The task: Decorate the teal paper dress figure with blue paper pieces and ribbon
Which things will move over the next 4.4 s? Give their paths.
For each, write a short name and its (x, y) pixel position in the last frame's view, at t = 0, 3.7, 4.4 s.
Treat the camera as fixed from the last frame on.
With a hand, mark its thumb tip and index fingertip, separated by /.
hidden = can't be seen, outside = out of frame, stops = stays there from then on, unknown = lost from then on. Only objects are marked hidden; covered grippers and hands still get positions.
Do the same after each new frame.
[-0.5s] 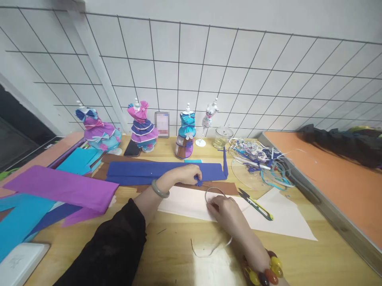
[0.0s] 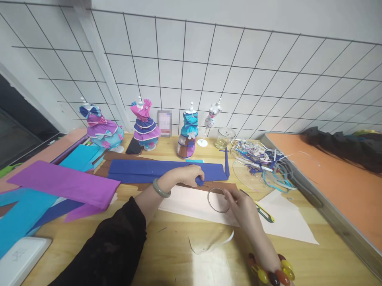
long white ribbon strip: (230, 234) (211, 225) (228, 225)
left hand: (196, 184)/(203, 182) (210, 204)/(210, 210) (199, 185)/(201, 182)
right hand: (224, 191)/(224, 200) (210, 204)/(209, 182) (224, 191)/(221, 186)

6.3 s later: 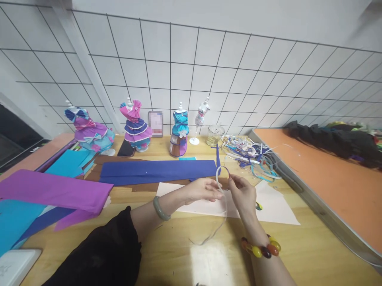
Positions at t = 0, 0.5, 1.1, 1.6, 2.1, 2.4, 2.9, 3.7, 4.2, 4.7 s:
long white ribbon strip: (226, 205) (212, 207) (214, 189) (208, 205) (202, 200) (200, 199) (201, 203) (193, 200) (191, 202) (198, 202)
left hand: (224, 197)/(224, 190) (225, 206)/(222, 192) (225, 205)/(218, 198) (223, 202)/(225, 196) (219, 188)/(222, 190) (219, 186)/(222, 188) (220, 189)/(221, 191) (219, 187)/(216, 176) stops
right hand: (230, 179)/(229, 175) (233, 179)/(232, 176) (235, 179)/(234, 176) (231, 181)/(227, 178) (227, 181)/(223, 181) (224, 184)/(220, 182) (222, 186)/(216, 185) (221, 184)/(216, 187) (219, 185)/(215, 188) (219, 185)/(213, 188)

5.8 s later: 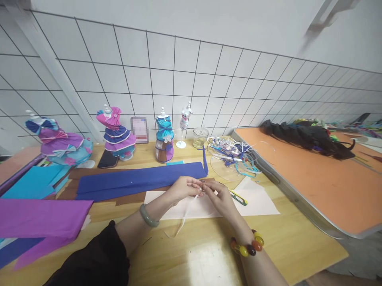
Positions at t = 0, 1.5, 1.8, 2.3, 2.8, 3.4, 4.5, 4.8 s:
long white ribbon strip: (187, 208) (186, 210) (185, 211) (187, 213) (186, 216) (185, 217) (182, 217) (182, 217)
yellow and black thread snips: (238, 198) (229, 182) (207, 189) (206, 191) (211, 187) (212, 188) (210, 189) (212, 191)
left hand: (204, 193)/(205, 186) (204, 189)/(202, 184) (202, 188)/(201, 182) (205, 192)/(204, 186) (204, 192)/(204, 183) (204, 197)/(207, 186) (204, 195)/(204, 192) (204, 197)/(205, 193)
right hand: (205, 186)/(199, 188) (233, 184)/(229, 183) (214, 190)/(209, 190) (210, 193)/(208, 193) (211, 190)/(208, 189) (206, 189)/(204, 193) (205, 189)/(203, 189) (205, 189)/(203, 187)

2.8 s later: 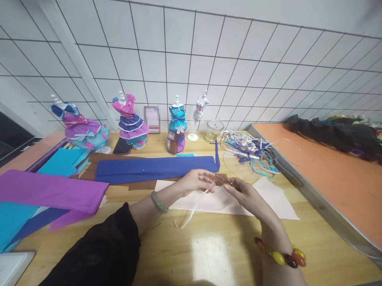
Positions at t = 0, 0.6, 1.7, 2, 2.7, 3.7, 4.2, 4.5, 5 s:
yellow and black thread snips: (227, 184) (228, 184) (226, 185) (228, 188) (220, 190) (218, 188) (220, 188) (238, 183) (243, 188)
left hand: (216, 188)/(216, 178) (215, 192)/(218, 182) (215, 190)/(215, 187) (216, 192)/(216, 189) (215, 192)/(216, 185) (215, 193)/(217, 188) (214, 194)/(217, 185) (216, 195)/(218, 184) (216, 194)/(220, 184)
right hand: (223, 186)/(220, 185) (218, 185)/(215, 188) (216, 184)/(214, 184) (217, 184)/(214, 182) (224, 191)/(218, 194) (220, 190)/(218, 196) (223, 191)/(223, 194) (236, 183)/(236, 183) (222, 189)/(216, 189)

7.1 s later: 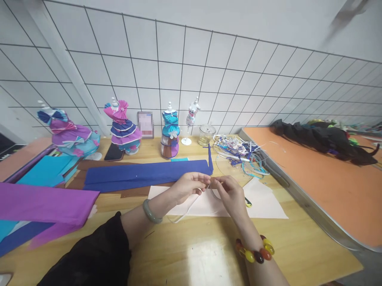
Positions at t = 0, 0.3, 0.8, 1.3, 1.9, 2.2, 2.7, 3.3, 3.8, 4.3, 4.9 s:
long white ribbon strip: (192, 204) (191, 206) (190, 207) (188, 208) stops
short white ribbon piece: (214, 191) (212, 190) (213, 191) (213, 192) (213, 190) (208, 185) (209, 184) (208, 191) (204, 187) (198, 189) (175, 151)
left hand: (207, 187)/(211, 180) (205, 187)/(209, 179) (207, 187)/(213, 181) (206, 187)/(213, 182) (209, 182)/(211, 182) (209, 183)/(209, 185) (208, 182)/(210, 184) (199, 174)/(202, 173) (176, 148)/(175, 149) (174, 146)/(172, 147) (172, 145)/(173, 144)
right hand: (216, 182)/(213, 182) (213, 183)/(210, 182) (213, 182)/(210, 184) (213, 183)/(211, 186) (212, 184)/(209, 186) (209, 185)/(207, 188) (210, 184)/(206, 186) (208, 186)/(208, 189) (204, 189)/(204, 192) (199, 190)/(199, 193) (175, 150)/(177, 155)

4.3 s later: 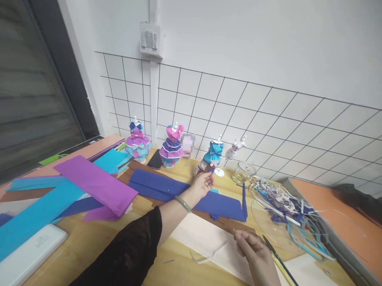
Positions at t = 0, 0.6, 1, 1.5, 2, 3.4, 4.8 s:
short white ribbon piece: (233, 232) (215, 180) (211, 173) (211, 173) hidden hidden hidden
right hand: (236, 234)/(233, 238) (217, 179)/(216, 184) (212, 173)/(211, 174) stops

